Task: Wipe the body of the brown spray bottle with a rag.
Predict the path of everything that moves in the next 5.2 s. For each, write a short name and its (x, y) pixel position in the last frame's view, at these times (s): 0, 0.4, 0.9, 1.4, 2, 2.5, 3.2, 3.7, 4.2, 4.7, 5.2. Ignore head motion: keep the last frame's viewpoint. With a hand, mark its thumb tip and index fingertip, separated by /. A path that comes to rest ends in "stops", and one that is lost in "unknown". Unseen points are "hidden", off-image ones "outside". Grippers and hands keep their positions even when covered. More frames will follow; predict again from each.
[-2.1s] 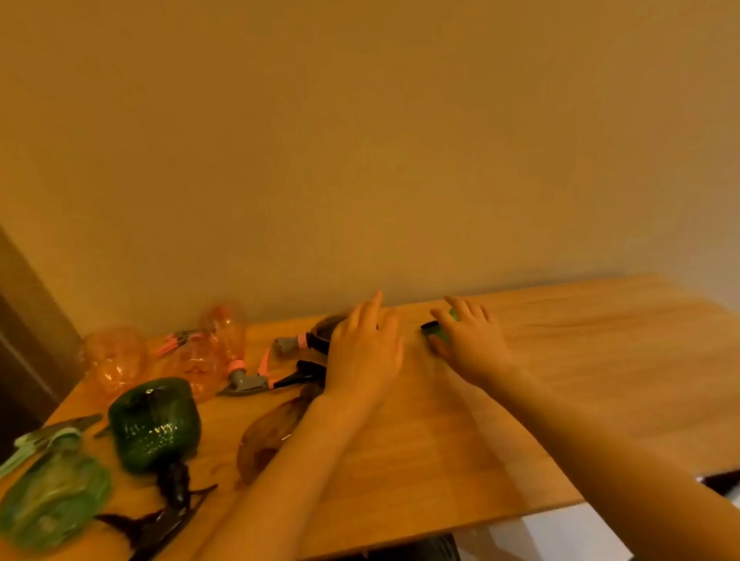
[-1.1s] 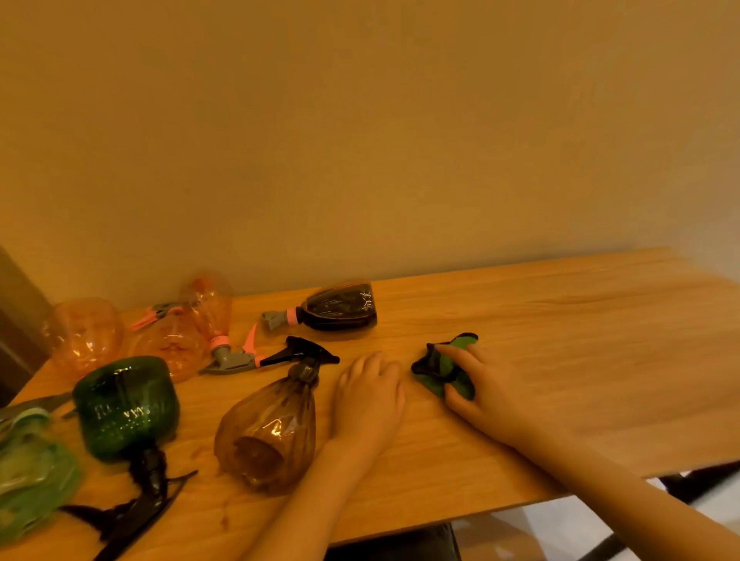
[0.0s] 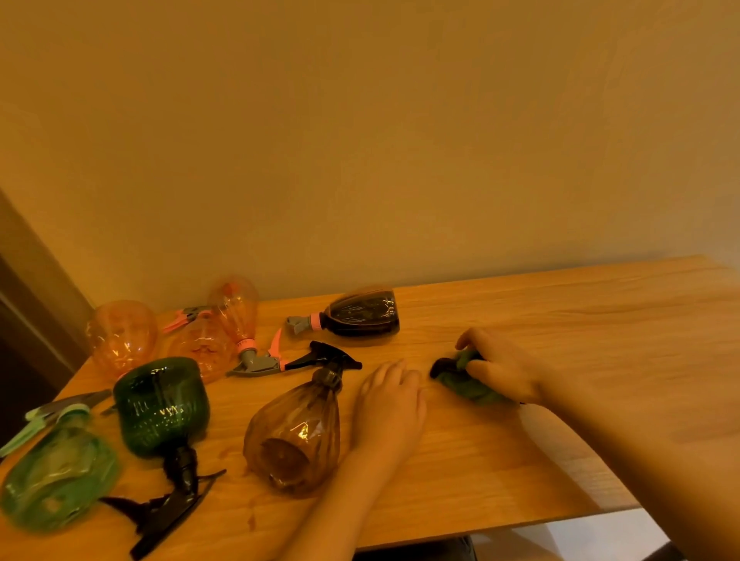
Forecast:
green rag with black trim: (468, 377) (458, 374) (462, 387) (468, 390) (435, 374) (436, 376) (438, 374) (430, 357) (393, 368) (429, 366) (392, 368)
brown ribbed spray bottle with black trigger: (301, 426) (301, 426) (301, 426) (301, 426) (301, 426) (309, 429) (323, 400) (323, 386) stops
left hand: (424, 384)/(421, 360) (422, 381)/(412, 351) (422, 383)/(413, 354) (423, 381)/(414, 359) (378, 421)/(379, 386) (338, 438)/(327, 383) (326, 423)/(320, 344) (326, 407)/(321, 351) (326, 402)/(321, 349) stops
right hand: (463, 362)/(456, 347) (456, 370)/(458, 347) (458, 375)/(448, 344) (455, 403)/(445, 360) (421, 379)/(424, 347) (426, 385)/(422, 345) (431, 378)/(425, 345) (425, 358)/(418, 333) (389, 369)/(375, 346) (427, 371)/(417, 348) (391, 370)/(372, 346)

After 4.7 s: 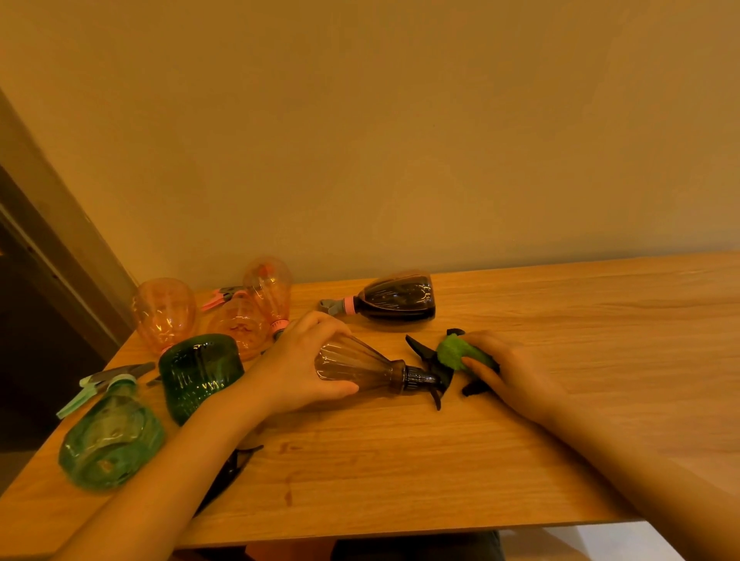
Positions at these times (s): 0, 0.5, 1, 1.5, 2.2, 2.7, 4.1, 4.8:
green rag with black trim: (466, 355) (428, 356) (464, 358) (426, 348) (410, 346) (459, 364) (437, 389) (433, 377)
right hand: (464, 360)/(454, 336) (427, 357)/(408, 332) (461, 365)/(451, 337) (430, 367)/(409, 351) (415, 359)/(396, 346) (461, 375)/(442, 349) (439, 415)/(417, 390) (421, 398)/(412, 368)

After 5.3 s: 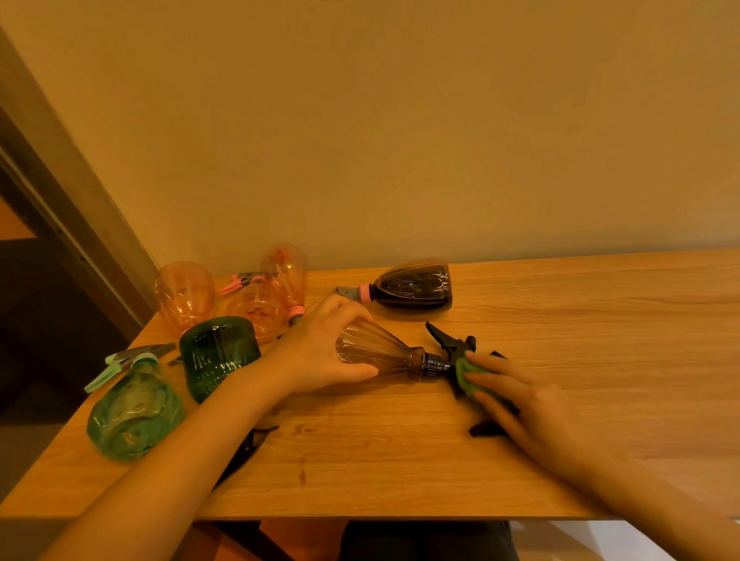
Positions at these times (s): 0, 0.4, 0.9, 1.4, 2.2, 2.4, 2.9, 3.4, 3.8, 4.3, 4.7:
green rag with black trim: (480, 379) (474, 375) (505, 365) (518, 354) (490, 384) (491, 392) (531, 369) (430, 372) (469, 386) (445, 398) (498, 396)
brown ribbed spray bottle with black trigger: (379, 350) (379, 351) (376, 356) (361, 353) (351, 334) (351, 341) (356, 353) (352, 357) (354, 356) (351, 356) (350, 351)
left hand: (380, 366)/(377, 315) (379, 366)/(377, 315) (357, 399)/(365, 315) (346, 382)/(354, 309) (336, 365)/(332, 294) (335, 369)/(334, 300) (339, 379)/(346, 308) (340, 390)/(352, 315) (340, 386)/(351, 315) (338, 385)/(344, 313) (336, 376)/(335, 309)
right hand: (477, 395)/(458, 368) (473, 390)/(453, 365) (499, 377)/(487, 350) (515, 364)/(500, 338) (481, 393)/(466, 323) (483, 402)/(463, 335) (520, 377)/(515, 333) (420, 373)/(404, 337) (463, 391)/(439, 361) (449, 424)/(421, 394) (499, 418)/(473, 381)

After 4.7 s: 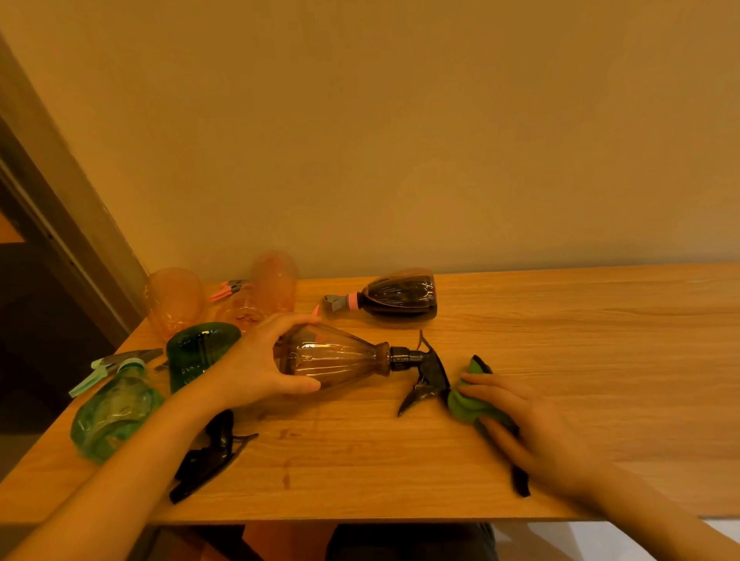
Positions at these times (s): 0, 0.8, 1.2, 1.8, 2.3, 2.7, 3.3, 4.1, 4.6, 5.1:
green rag with black trim: (478, 400) (416, 385) (465, 393) (503, 375) (503, 373) stops
brown ribbed spray bottle with black trigger: (336, 356) (302, 331) (328, 346) (350, 363) (357, 362) (358, 356) (386, 345) (370, 351) (387, 345) (378, 358)
left hand: (322, 381)/(322, 315) (284, 358)/(280, 291) (312, 380)/(305, 311) (335, 390)/(342, 317) (401, 385)/(419, 330) (407, 379)/(427, 328) (381, 313)/(357, 261) (379, 287)/(382, 266) (337, 278)/(320, 226) (324, 317)/(323, 269)
right hand: (478, 422)/(454, 386) (402, 396)/(384, 366) (450, 411)/(436, 382) (489, 388)/(480, 359) (487, 387)/(480, 359) (487, 387)/(480, 358) (487, 388)/(479, 358) (488, 390)/(481, 359) (483, 386)/(477, 363) (486, 372)/(474, 352)

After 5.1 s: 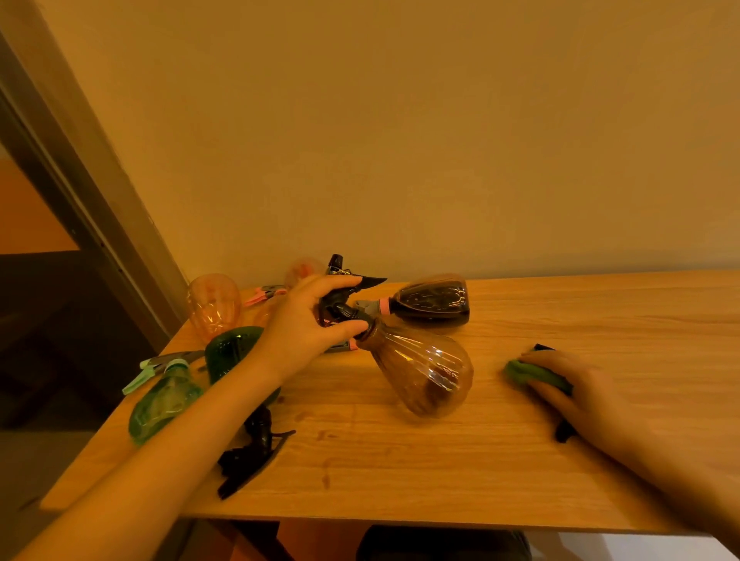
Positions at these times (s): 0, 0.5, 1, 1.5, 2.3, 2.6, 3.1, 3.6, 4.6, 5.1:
green rag with black trim: (539, 375) (413, 335) (441, 346) (436, 331) (455, 333) (443, 331) (454, 338) (454, 344) (451, 339) (450, 349)
brown ribbed spray bottle with black trigger: (416, 362) (416, 366) (415, 361) (431, 361) (438, 367) (434, 366) (435, 358) (427, 358) stops
left hand: (363, 322)/(361, 274) (367, 328)/(363, 290) (370, 326)/(368, 285) (385, 325)/(390, 285) (389, 326)/(398, 294) (380, 330)/(390, 292) (392, 321)/(394, 298) (381, 314)/(381, 308) (377, 361)/(381, 285) (388, 363)/(397, 332)
right hand: (524, 378)/(511, 358) (401, 339)/(388, 308) (424, 360)/(412, 319) (418, 332)/(402, 304) (432, 319)/(415, 310) (418, 319)/(403, 310) (429, 335)/(413, 312) (431, 361)/(420, 323) (433, 352)/(427, 308) (434, 363)/(429, 319)

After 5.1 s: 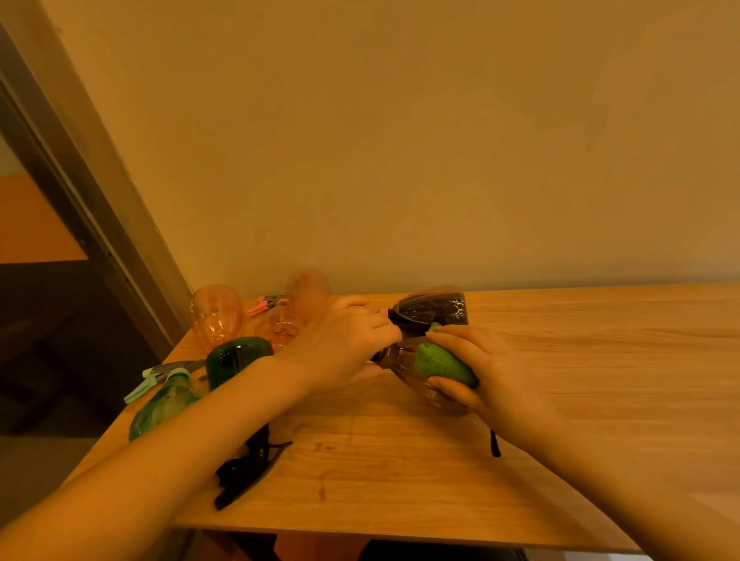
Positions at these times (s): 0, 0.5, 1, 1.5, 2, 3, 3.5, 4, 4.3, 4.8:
green rag with black trim: (446, 362) (432, 363) (426, 361) (421, 356) (454, 361) (422, 357) (451, 357) (424, 360) (454, 362) (456, 380)
brown ribbed spray bottle with black trigger: (425, 369) (424, 380) (419, 376) (420, 372) (417, 371) (413, 367) (412, 366) (412, 367) (412, 362) (406, 366)
left hand: (385, 375)/(395, 345) (388, 361)/(388, 348) (379, 357)/(379, 352) (377, 354)/(383, 346) (367, 357)/(370, 353) (362, 359)/(367, 347) (358, 360)/(365, 357) (361, 360)/(366, 359) (359, 359)/(367, 356) (425, 398)/(430, 323)
right hand: (430, 377)/(426, 332) (421, 375)/(407, 336) (408, 378)/(397, 342) (399, 380)/(385, 337) (439, 376)/(422, 337) (409, 385)/(392, 343) (440, 378)/(428, 340) (413, 393)/(387, 354) (439, 386)/(431, 335) (440, 398)/(443, 345)

